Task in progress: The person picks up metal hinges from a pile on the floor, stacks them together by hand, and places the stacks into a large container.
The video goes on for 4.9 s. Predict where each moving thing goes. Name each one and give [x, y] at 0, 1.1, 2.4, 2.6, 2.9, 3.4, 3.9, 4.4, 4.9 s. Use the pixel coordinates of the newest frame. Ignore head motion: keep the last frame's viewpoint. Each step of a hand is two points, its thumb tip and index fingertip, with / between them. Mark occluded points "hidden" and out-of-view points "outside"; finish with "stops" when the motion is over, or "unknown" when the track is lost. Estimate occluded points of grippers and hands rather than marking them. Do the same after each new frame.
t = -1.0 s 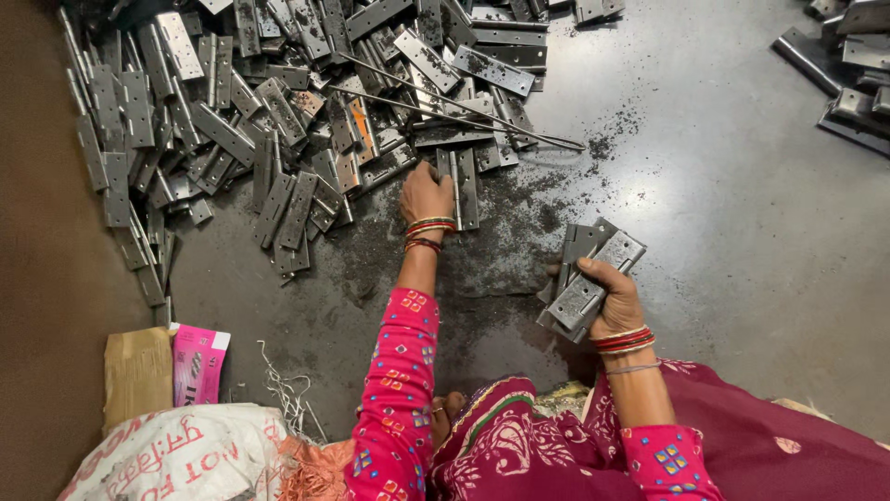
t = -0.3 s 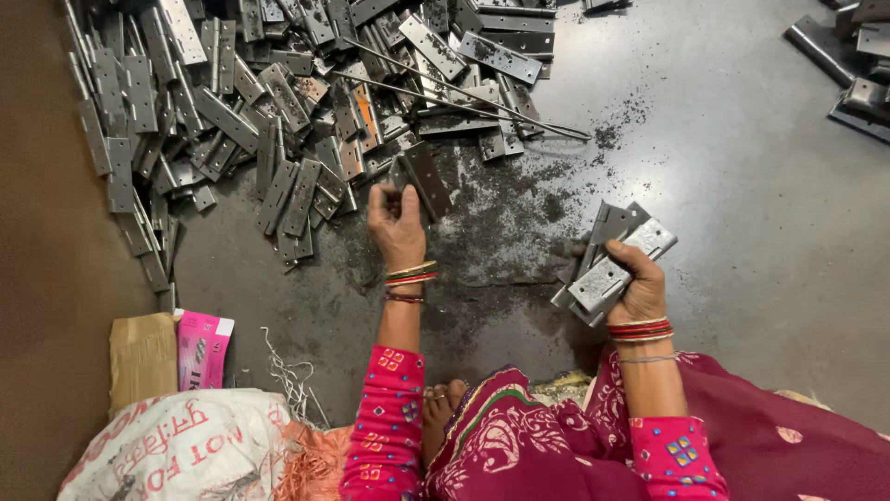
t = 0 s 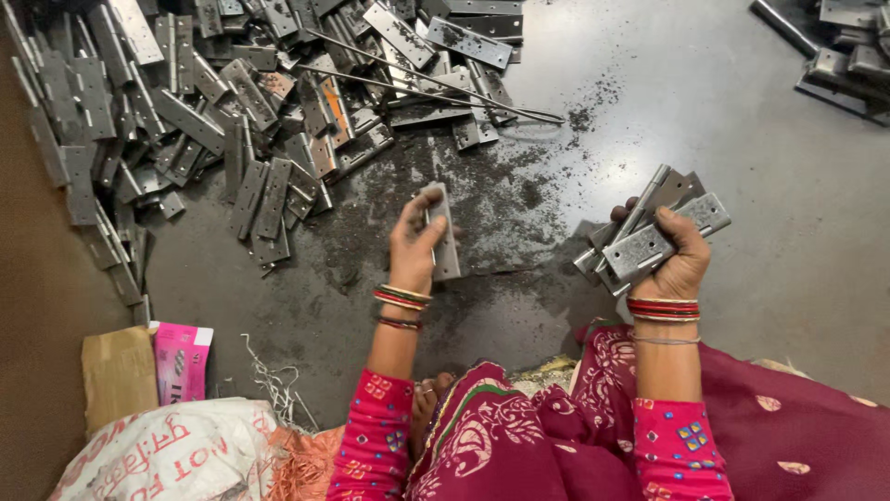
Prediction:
stack of metal hinges: [654, 234] [679, 230] [601, 248] [571, 253] [532, 274] outside hidden hidden hidden
folded metal hinge: [442, 232] [463, 230] [364, 275] [369, 255] [510, 250] hidden hidden hidden hidden
bunch of metal hinges: [261, 198] [261, 198] [261, 198] [261, 198] [261, 198] [261, 198] [261, 198] [261, 198] [239, 179]
left hand: [441, 219]/[437, 196] [477, 245]/[465, 243] [372, 277]/[353, 271] [390, 250]/[376, 252] [496, 256]/[489, 230] [374, 274]/[370, 258] [373, 289]/[366, 277] [300, 221]/[239, 189] [281, 224]/[247, 217]
right hand: [667, 210]/[649, 199] [702, 214]/[692, 196] [607, 222]/[601, 219] [570, 233]/[564, 225] [533, 248]/[518, 242] outside [577, 197]/[603, 178] [522, 244]/[536, 221] [520, 240]/[533, 219]

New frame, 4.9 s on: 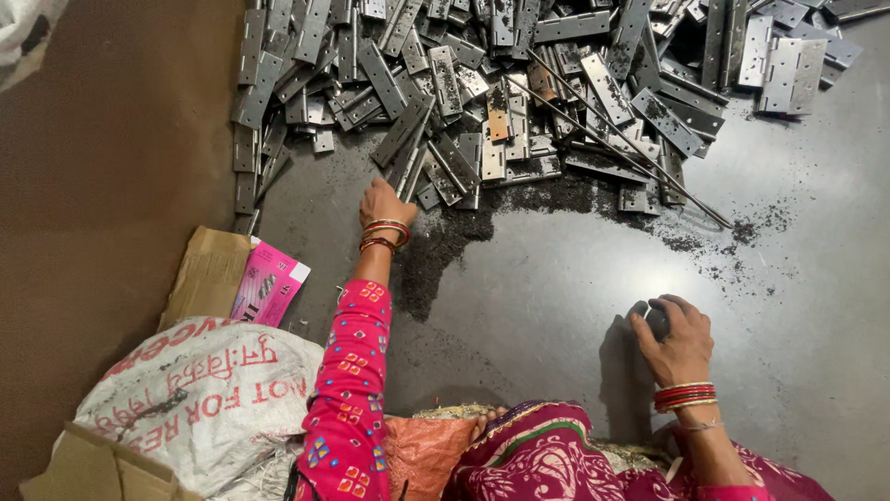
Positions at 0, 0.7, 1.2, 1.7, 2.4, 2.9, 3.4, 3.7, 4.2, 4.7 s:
bunch of metal hinges: [407, 150] [414, 127] [425, 133] [430, 135] [439, 134] [464, 196] [557, 321] [611, 312] [627, 331] [637, 323]
folded metal hinge: hidden [456, 153] [461, 180] [496, 220] [576, 269] [597, 247] hidden hidden hidden hidden
left hand: [407, 203]/[379, 184] [424, 168]/[386, 138] [449, 176]/[402, 151] [454, 172]/[408, 152] [452, 171]/[420, 151] [502, 222]/[491, 206] [551, 325]/[562, 283] [591, 328]/[595, 282] [600, 338]/[611, 302] [603, 329]/[583, 302]
right hand: [634, 316]/[653, 303] [448, 179]/[498, 150] [451, 185]/[488, 166] [501, 235]/[514, 223] [550, 271]/[571, 249] [571, 260]/[580, 242] [576, 340]/[574, 299] [606, 333]/[611, 307] [591, 342]/[626, 307] [656, 316]/[627, 295]

